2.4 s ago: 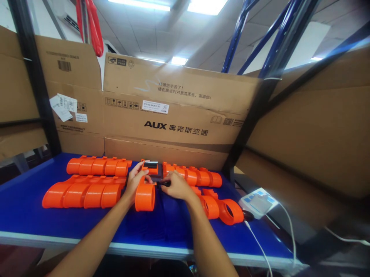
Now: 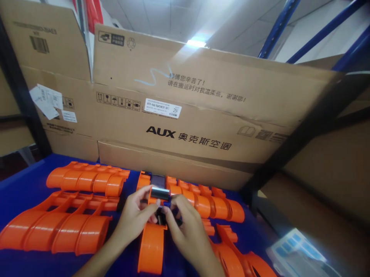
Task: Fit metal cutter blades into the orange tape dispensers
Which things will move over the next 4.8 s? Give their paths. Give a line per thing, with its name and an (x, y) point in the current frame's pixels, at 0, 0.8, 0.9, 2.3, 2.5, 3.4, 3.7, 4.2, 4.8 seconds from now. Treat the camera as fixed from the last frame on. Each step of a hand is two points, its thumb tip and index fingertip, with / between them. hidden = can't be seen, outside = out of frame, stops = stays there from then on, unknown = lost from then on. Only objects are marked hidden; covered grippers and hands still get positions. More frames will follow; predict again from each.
orange tape dispenser: (153, 235) (152, 251) (152, 256) (156, 262) (158, 265) (165, 235) (169, 230) (169, 224) (148, 198)
small blue side cap: (165, 206) (173, 216) (170, 213) (151, 205) (156, 210) (149, 196) (154, 200) (151, 200) hidden
long blue plastic cover: hidden hidden hidden (182, 219) (180, 225) (171, 200) (175, 204) (172, 204) (168, 212)
left hand: (160, 199)/(158, 187) (170, 224)/(172, 196) (175, 217)/(177, 198) (154, 208)/(170, 200) (157, 214)/(172, 204) (150, 198)/(157, 181) (156, 202)/(157, 184) (156, 201)/(154, 187) (152, 206)/(151, 179)
right hand: (167, 207)/(170, 214) (178, 211)/(174, 200) (177, 209)/(177, 204) (190, 209)/(193, 208) (182, 204)/(185, 201) (175, 204)/(175, 195) (177, 212)/(177, 198) (173, 211)/(173, 197) (165, 220)/(174, 196)

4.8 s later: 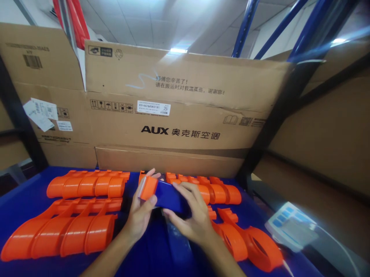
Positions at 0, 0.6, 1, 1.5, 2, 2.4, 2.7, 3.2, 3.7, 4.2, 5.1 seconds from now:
orange tape dispenser: (150, 189) (151, 188) (149, 189) (180, 196) (157, 184) (130, 180) (132, 183) stops
orange tape dispenser: (117, 185) (117, 185) (117, 185) (117, 185) (117, 185) (117, 185) (117, 185) (117, 185) (115, 174) (170, 220) (149, 213)
long blue plastic cover: (171, 198) (168, 200) (167, 200) (190, 176) (164, 173) hidden hidden hidden hidden hidden hidden
left hand: (155, 194)/(151, 172) (158, 190)/(150, 178) (156, 190)/(149, 177) (181, 232)/(173, 186) (150, 195)/(159, 168) (129, 185)/(142, 162) (131, 189)/(143, 167) (118, 192)/(131, 165) (111, 182)/(126, 159) (156, 237)/(184, 223) (147, 188)/(146, 178)
right hand: (168, 206)/(174, 182) (169, 208)/(171, 187) (168, 208)/(169, 187) (194, 186)/(191, 173) (194, 186)/(177, 178) (197, 183)/(180, 179) (196, 184)/(180, 180) (198, 183)/(180, 180) (192, 184)/(180, 181) (183, 182)/(177, 177) (166, 205)/(163, 209)

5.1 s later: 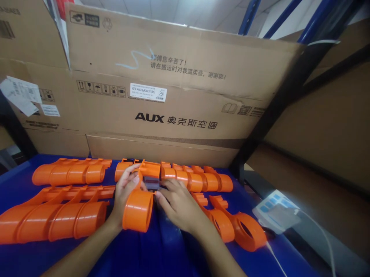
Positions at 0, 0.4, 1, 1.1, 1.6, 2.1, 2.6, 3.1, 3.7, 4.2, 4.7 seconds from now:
orange tape dispenser: (140, 200) (133, 202) (132, 198) (131, 200) (144, 213) (148, 215) (149, 215) (145, 207) (147, 207) (137, 203) (149, 214)
metal cutter blade: hidden (161, 191) (158, 181) (150, 179) (173, 174) (172, 173) (173, 172) (165, 167) (155, 165) (148, 162) (156, 168)
shiny black roller: hidden hidden hidden hidden hidden hidden hidden hidden hidden (170, 200) (174, 174)
left hand: (139, 175)/(139, 166) (136, 176)/(138, 168) (134, 172)/(133, 163) (134, 173)/(133, 164) (147, 184)/(145, 169) (150, 187)/(147, 172) (150, 185)/(147, 172) (146, 180)/(145, 170) (146, 180)/(144, 167) (136, 174)/(136, 165) (147, 184)/(146, 167)
right hand: (159, 192)/(156, 196) (156, 195)/(157, 199) (157, 195)/(154, 187) (158, 191)/(155, 182) (173, 177)/(171, 169) (175, 177)/(171, 170) (175, 175)/(178, 163) (176, 177)/(174, 166) (171, 179)/(167, 172) (166, 200)/(167, 197) (176, 179)/(174, 165)

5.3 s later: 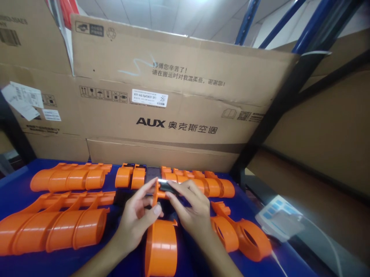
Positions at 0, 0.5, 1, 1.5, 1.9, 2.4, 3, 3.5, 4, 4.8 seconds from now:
orange tape dispenser: (161, 235) (153, 231) (151, 233) (148, 231) (149, 231) (149, 232) (148, 231) (150, 232) stops
shiny black roller: (166, 185) (162, 185) (155, 185) (153, 183) (152, 182) (153, 183) stops
small blue side cap: hidden hidden hidden hidden hidden hidden (175, 189) (172, 188) (168, 189) (164, 194)
left hand: (159, 203)/(155, 177) (158, 198)/(156, 178) (156, 194)/(153, 180) stops
right hand: (171, 191)/(169, 180) (177, 191)/(167, 180) (176, 186)/(170, 179) (171, 199)/(171, 198) (170, 201)/(172, 200) (169, 204)/(172, 201) (168, 187)/(169, 187) (170, 187)/(164, 181) (168, 190)/(172, 192) (164, 194)/(169, 201)

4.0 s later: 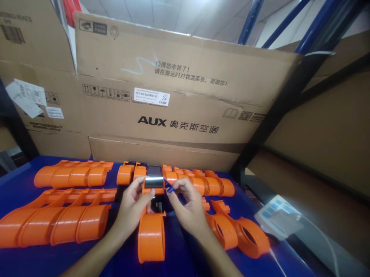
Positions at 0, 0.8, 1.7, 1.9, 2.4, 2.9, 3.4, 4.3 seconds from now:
orange tape dispenser: (151, 228) (153, 228) (151, 238) (148, 241) (137, 218) (136, 220) (157, 230) (166, 208)
small blue side cap: (169, 187) (166, 191) (168, 199) (160, 196) (129, 173) (128, 175) (146, 183) (145, 189)
long blue plastic cover: hidden hidden hidden hidden hidden (165, 209) (170, 192) (169, 188)
left hand: (155, 189)/(153, 181) (156, 189)/(153, 179) (162, 202)/(167, 182) (164, 200)/(165, 181) (129, 173)/(147, 171) (129, 174)/(147, 170) (147, 186)/(159, 180) (149, 189)/(145, 172)
right hand: (170, 187)/(173, 190) (165, 192)/(170, 198) (169, 190)/(169, 182) (165, 189)/(166, 187) (155, 213)/(152, 202) (168, 192)/(164, 190) (174, 180)/(170, 176) (168, 192)/(167, 179)

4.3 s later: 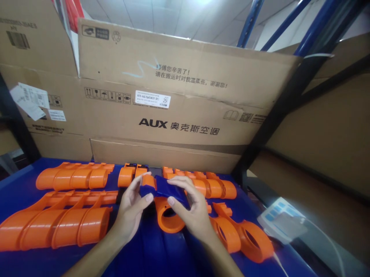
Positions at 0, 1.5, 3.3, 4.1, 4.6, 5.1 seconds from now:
orange tape dispenser: (168, 210) (168, 211) (172, 199) (110, 173) stops
orange tape dispenser: (99, 178) (99, 178) (99, 178) hidden hidden (98, 169)
long blue plastic cover: (171, 190) (170, 193) (182, 173) hidden hidden hidden
left hand: (151, 191)/(147, 174) (151, 195)/(146, 173) (165, 212)/(176, 190) (110, 179)/(122, 160) (106, 181)/(119, 160) (92, 175)/(109, 161)
right hand: (169, 195)/(168, 181) (167, 199)/(168, 180) (188, 186)/(172, 179) (200, 183)/(171, 182) (203, 182)/(173, 183) (203, 181)/(174, 183)

